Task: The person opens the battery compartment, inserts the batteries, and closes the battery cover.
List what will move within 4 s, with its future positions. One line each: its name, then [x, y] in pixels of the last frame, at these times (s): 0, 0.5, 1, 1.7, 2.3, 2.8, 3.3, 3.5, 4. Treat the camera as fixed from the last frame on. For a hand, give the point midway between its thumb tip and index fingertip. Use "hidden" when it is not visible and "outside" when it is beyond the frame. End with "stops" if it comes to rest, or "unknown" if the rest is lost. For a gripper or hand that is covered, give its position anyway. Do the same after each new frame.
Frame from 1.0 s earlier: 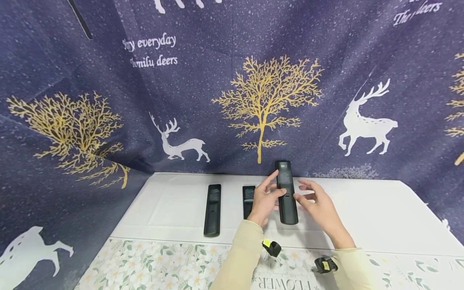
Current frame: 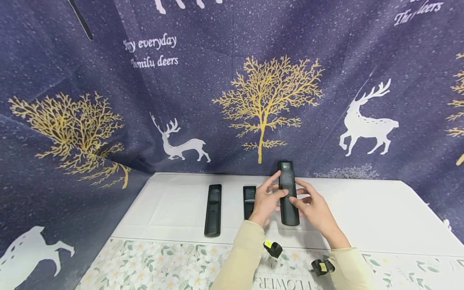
black remote control: [288, 193] [288, 194] [291, 195] [296, 203] [297, 208] [297, 211] stops
left hand: [283, 181] [284, 181] [286, 182] [291, 192] [292, 198] stops
right hand: [293, 189] [294, 189] [298, 189] [301, 196] [301, 202] [301, 204] [300, 208] stops

